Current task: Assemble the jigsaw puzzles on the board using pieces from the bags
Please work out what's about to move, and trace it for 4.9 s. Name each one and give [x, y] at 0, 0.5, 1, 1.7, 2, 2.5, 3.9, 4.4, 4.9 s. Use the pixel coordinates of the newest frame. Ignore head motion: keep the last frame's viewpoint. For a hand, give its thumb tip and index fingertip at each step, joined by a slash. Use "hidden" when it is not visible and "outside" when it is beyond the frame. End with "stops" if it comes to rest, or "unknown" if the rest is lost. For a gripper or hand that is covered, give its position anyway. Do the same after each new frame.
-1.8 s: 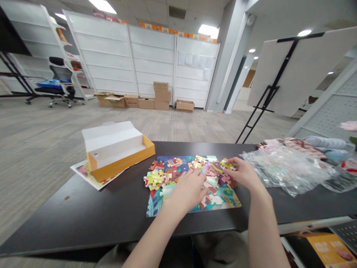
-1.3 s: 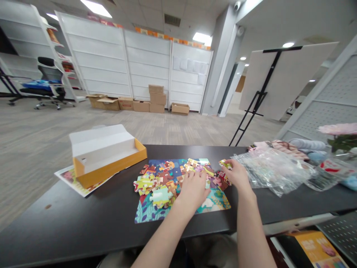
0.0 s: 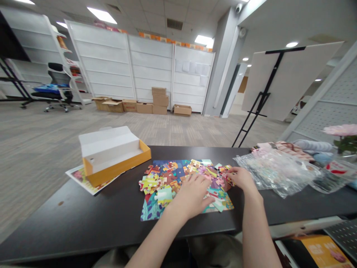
red puzzle piece with white logo: hidden [227, 184] [229, 178] [245, 199] stops
mint green puzzle piece: [165, 194] [165, 194] [165, 194] [165, 194] [165, 194] [165, 194] [171, 193] [168, 191] [145, 169]
left hand: [214, 200]/[212, 185] [178, 181]/[179, 173] [171, 178]/[172, 172] [172, 173]/[171, 170] [173, 176]/[174, 172] [168, 176]/[167, 173] [173, 207]/[173, 187] [173, 206]/[172, 187] [158, 172]/[152, 164]
right hand: [229, 173]/[228, 173] [220, 174]/[222, 171] [229, 169]/[227, 167] [239, 184]/[237, 182] [214, 174]/[213, 175] [217, 177]/[219, 176] [187, 173]/[185, 175] [179, 195]/[176, 186] [180, 204]/[178, 194]

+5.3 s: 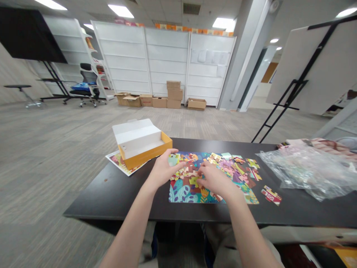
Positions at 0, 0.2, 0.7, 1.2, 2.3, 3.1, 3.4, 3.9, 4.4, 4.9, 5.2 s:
mint green puzzle piece: [173, 159] [180, 180] [181, 180] [186, 180] [193, 180] [185, 184] [181, 190] [177, 189] [189, 189] [185, 187] [167, 185]
left hand: [184, 163]/[179, 153] [189, 188]/[191, 175] [187, 190]/[190, 181] [190, 188]/[193, 176] [197, 191]/[198, 175] [183, 190]/[190, 179] [177, 197]/[187, 185] [175, 196]/[184, 183] [189, 194]/[199, 185] [187, 191]/[194, 182] [170, 192]/[177, 177]
right hand: [199, 179]/[198, 177] [196, 176]/[196, 176] [195, 180]/[196, 176] [199, 170]/[198, 167] [213, 165]/[213, 167] [214, 165]/[213, 167] [204, 174]/[201, 171] [195, 194]/[192, 179] [198, 195]/[201, 183] stops

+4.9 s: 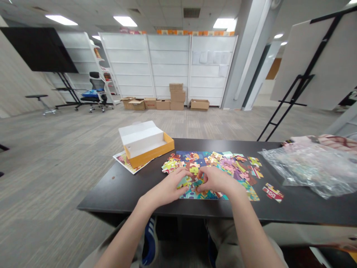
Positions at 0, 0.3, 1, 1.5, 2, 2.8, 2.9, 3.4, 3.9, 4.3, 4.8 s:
mint green puzzle piece: [185, 182] [168, 180] [159, 185] stops
mint puzzle piece with lime edge: hidden hidden [148, 181] [141, 183] [135, 185] [125, 187] stops
left hand: [187, 188]/[194, 179] [171, 188]/[177, 175] [155, 186]/[157, 171] [154, 183]/[155, 171] [137, 189]/[141, 176] [164, 173]/[165, 164] [173, 172]/[173, 161] [176, 172]/[175, 160] [178, 171]/[174, 163] [173, 172]/[174, 166] [172, 171]/[172, 168]
right hand: [199, 192]/[200, 180] [198, 192]/[200, 179] [199, 192]/[200, 180] [199, 191]/[200, 180] [201, 188]/[200, 178] [201, 188]/[201, 179] [201, 188]/[201, 179] [202, 186]/[202, 179] [199, 177]/[200, 176] [187, 179]/[191, 184] [186, 178]/[187, 181]

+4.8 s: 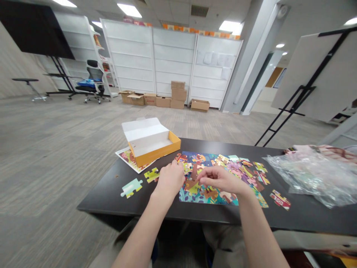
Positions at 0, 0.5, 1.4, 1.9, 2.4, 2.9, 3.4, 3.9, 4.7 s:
bunch of colorful puzzle pieces: [186, 167] [184, 166] [210, 161] [207, 163] [205, 164] [205, 162] [202, 161] [186, 154] [191, 155]
small yellow-green puzzle piece: hidden hidden hidden hidden hidden hidden [208, 160] [211, 142] hidden
left hand: [180, 173]/[180, 169] [177, 167]/[177, 159] [205, 169]/[208, 154] [209, 157]/[203, 150] [207, 164]/[204, 156] [205, 160]/[198, 153] [206, 157]/[202, 157] [188, 149]/[185, 152] [194, 151]/[189, 150]
right hand: [199, 181]/[199, 184] [198, 179]/[198, 181] [214, 156]/[211, 154] [208, 158]/[203, 153] [206, 156]/[207, 153] [207, 156]/[205, 155] [207, 155]/[208, 159] [212, 140]/[214, 141] [199, 147]/[198, 149]

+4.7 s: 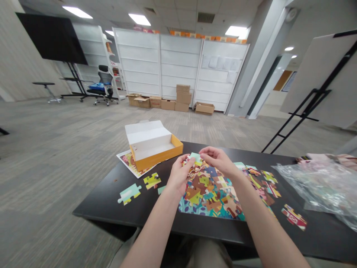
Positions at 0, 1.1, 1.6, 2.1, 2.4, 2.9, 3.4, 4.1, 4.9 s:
bunch of colorful puzzle pieces: [193, 162] [187, 159] [189, 159] [197, 166] [199, 165] [205, 172] [204, 172] [208, 171] [205, 175]
pale mint puzzle piece: [195, 157] [206, 156] [235, 157] stops
red and yellow puzzle piece with white logo: hidden [188, 152] [191, 152] [200, 162] [203, 160] hidden hidden hidden hidden
left hand: [196, 157]/[191, 156] [189, 155]/[187, 155] [193, 155]/[191, 154] [205, 166]/[199, 164] [210, 165]/[204, 164] [213, 162]/[209, 163] [216, 167]/[211, 167] [223, 181]/[212, 163] [217, 187]/[212, 167]
right hand: [202, 153]/[201, 155] [211, 153]/[211, 155] [239, 153]/[238, 153] [216, 152]/[214, 156] [210, 159]/[209, 160] [239, 163]/[240, 166] [220, 166]/[218, 170] [220, 162]/[219, 163] [212, 173]/[207, 165]

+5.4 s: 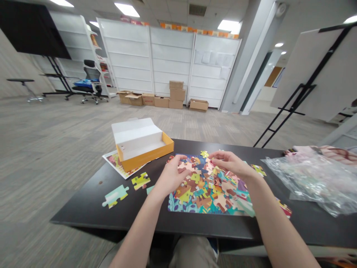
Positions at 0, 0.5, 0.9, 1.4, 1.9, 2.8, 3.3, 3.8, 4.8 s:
bunch of colorful puzzle pieces: [186, 167] [192, 173] [197, 175] [186, 186] [184, 194] stops
red and orange puzzle piece: [173, 161] [173, 161] [173, 161] [173, 161] [174, 161] [185, 157] [191, 177] [197, 167] [197, 174]
left hand: [189, 171]/[189, 160] [198, 178]/[197, 172] [203, 184]/[201, 169] [190, 191]/[191, 185] [176, 165]/[171, 160] [181, 160]/[183, 154] [197, 171]/[194, 164] [174, 176]/[180, 170] [169, 174]/[174, 168]
right hand: [210, 162]/[208, 161] [209, 172]/[208, 172] [202, 173]/[202, 172] [206, 186]/[206, 186] [203, 175]/[203, 176] [202, 168]/[205, 172] [199, 170]/[199, 171] [201, 165]/[202, 164] [203, 172]/[203, 172]

